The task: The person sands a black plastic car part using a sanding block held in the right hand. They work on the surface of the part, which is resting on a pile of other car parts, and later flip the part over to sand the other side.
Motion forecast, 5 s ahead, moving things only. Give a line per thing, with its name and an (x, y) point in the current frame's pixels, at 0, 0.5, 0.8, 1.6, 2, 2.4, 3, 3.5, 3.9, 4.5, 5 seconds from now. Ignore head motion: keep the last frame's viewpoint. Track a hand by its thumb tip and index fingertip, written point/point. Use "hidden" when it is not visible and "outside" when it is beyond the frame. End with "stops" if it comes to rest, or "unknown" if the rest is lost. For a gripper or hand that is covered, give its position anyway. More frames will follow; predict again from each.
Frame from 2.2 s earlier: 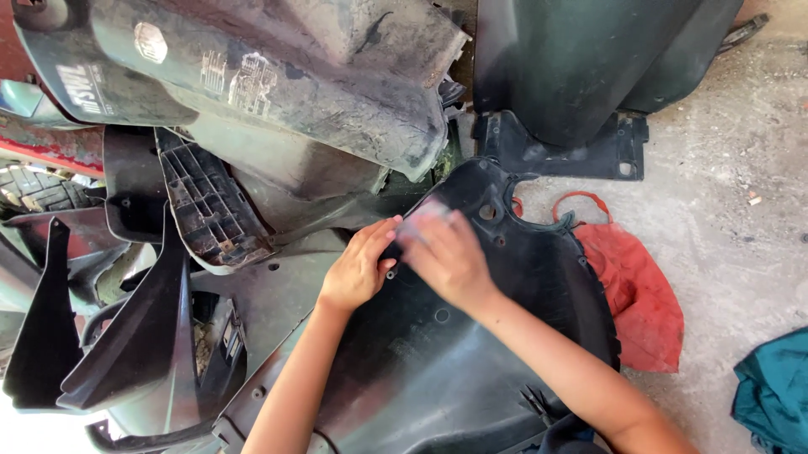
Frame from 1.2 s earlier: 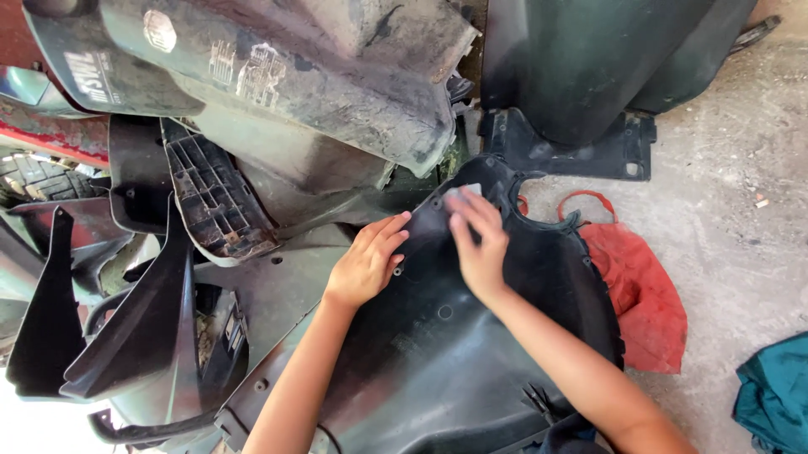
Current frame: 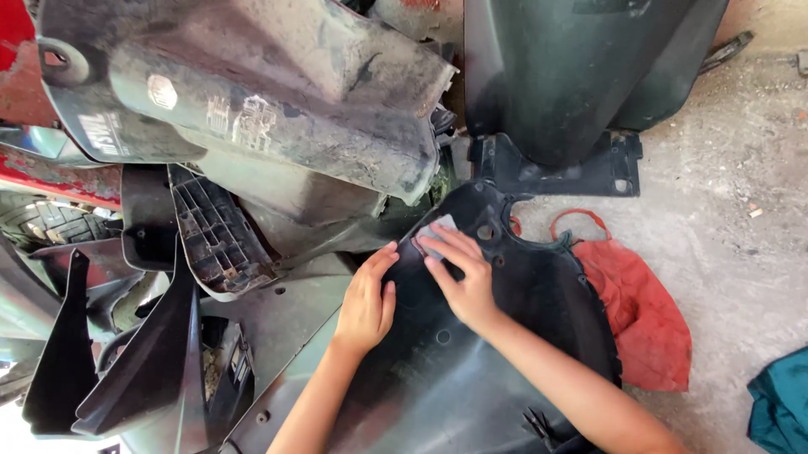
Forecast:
small grey sandpaper piece: (436, 233) (461, 212) (465, 216) (468, 219) (471, 212) (458, 221) (447, 223) (420, 247) (416, 241) (405, 257) (412, 245)
left hand: (391, 283)/(392, 255) (386, 295)/(398, 260) (388, 296)/(402, 258) (385, 295)/(400, 250) (388, 296)/(403, 251) (387, 294)/(402, 251) (387, 298)/(399, 251) (397, 298)/(380, 249) (387, 298)/(381, 258) (383, 296)/(371, 257) (387, 292)/(376, 257)
right hand: (429, 259)/(428, 240) (452, 226)/(449, 213) (451, 236)/(449, 224) (462, 228)/(458, 216) (472, 218)/(469, 208) (457, 226)/(451, 216) (432, 243)/(432, 229) (409, 275)/(407, 254) (406, 270)/(403, 249) (396, 292)/(383, 272) (403, 276)/(396, 256)

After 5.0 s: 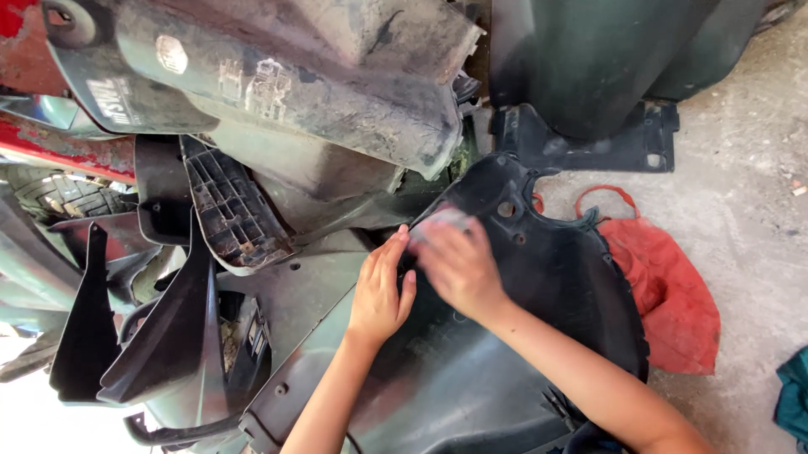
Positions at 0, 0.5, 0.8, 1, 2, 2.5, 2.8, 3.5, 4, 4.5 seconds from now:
small grey sandpaper piece: (439, 224) (448, 217) (440, 222) (431, 229) (472, 197) (469, 208) (466, 214) (440, 241) (438, 241) (439, 253)
right hand: (429, 257)/(422, 235) (425, 256)/(415, 242) (423, 260)/(412, 243) (423, 261)/(410, 242) (468, 216)/(460, 197) (476, 230)/(464, 202) (470, 244)/(453, 214) (440, 271)/(420, 252) (437, 266)/(417, 253) (443, 276)/(421, 262)

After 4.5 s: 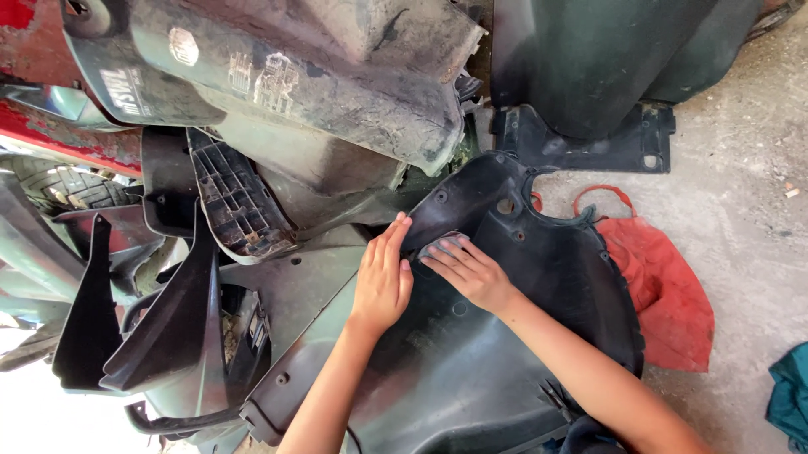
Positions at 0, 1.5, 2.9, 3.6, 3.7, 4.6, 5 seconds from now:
small grey sandpaper piece: (443, 247) (472, 194) (458, 193) (451, 206) (439, 216) (468, 200) (464, 188)
left hand: (404, 263)/(404, 220) (411, 280)/(395, 260) (389, 289)/(370, 266) stops
right hand: (446, 271)/(425, 256) (483, 218)/(465, 194) (473, 214)/(453, 187) (464, 237)/(439, 208) (446, 249)/(419, 227) (468, 230)/(450, 203) (473, 214)/(457, 190)

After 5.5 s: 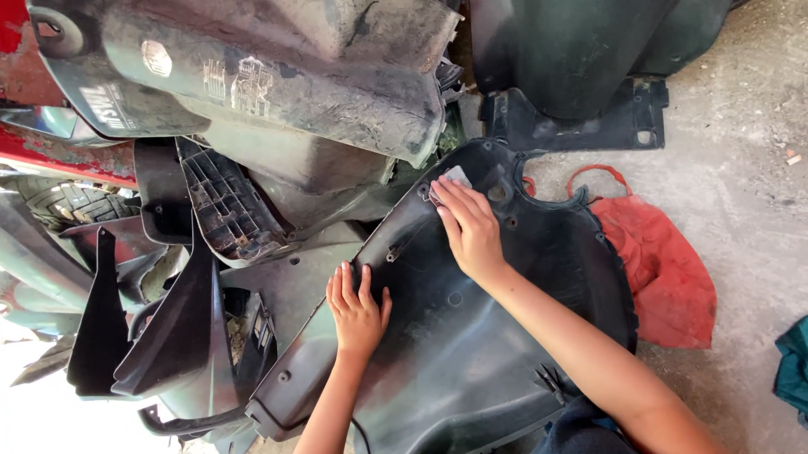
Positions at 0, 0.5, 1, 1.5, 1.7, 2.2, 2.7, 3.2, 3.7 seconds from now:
small grey sandpaper piece: (449, 185) (446, 189) (455, 173) (450, 201) (434, 215) (426, 234) (428, 226) (426, 231) (450, 217)
right hand: (443, 206)/(438, 183) (440, 215)/(434, 187) (440, 195)/(441, 172) (442, 219)/(450, 195) (418, 250)/(415, 230) (427, 255)/(411, 239) (431, 249)/(410, 239) (428, 256)/(413, 245) (431, 239)/(436, 236)

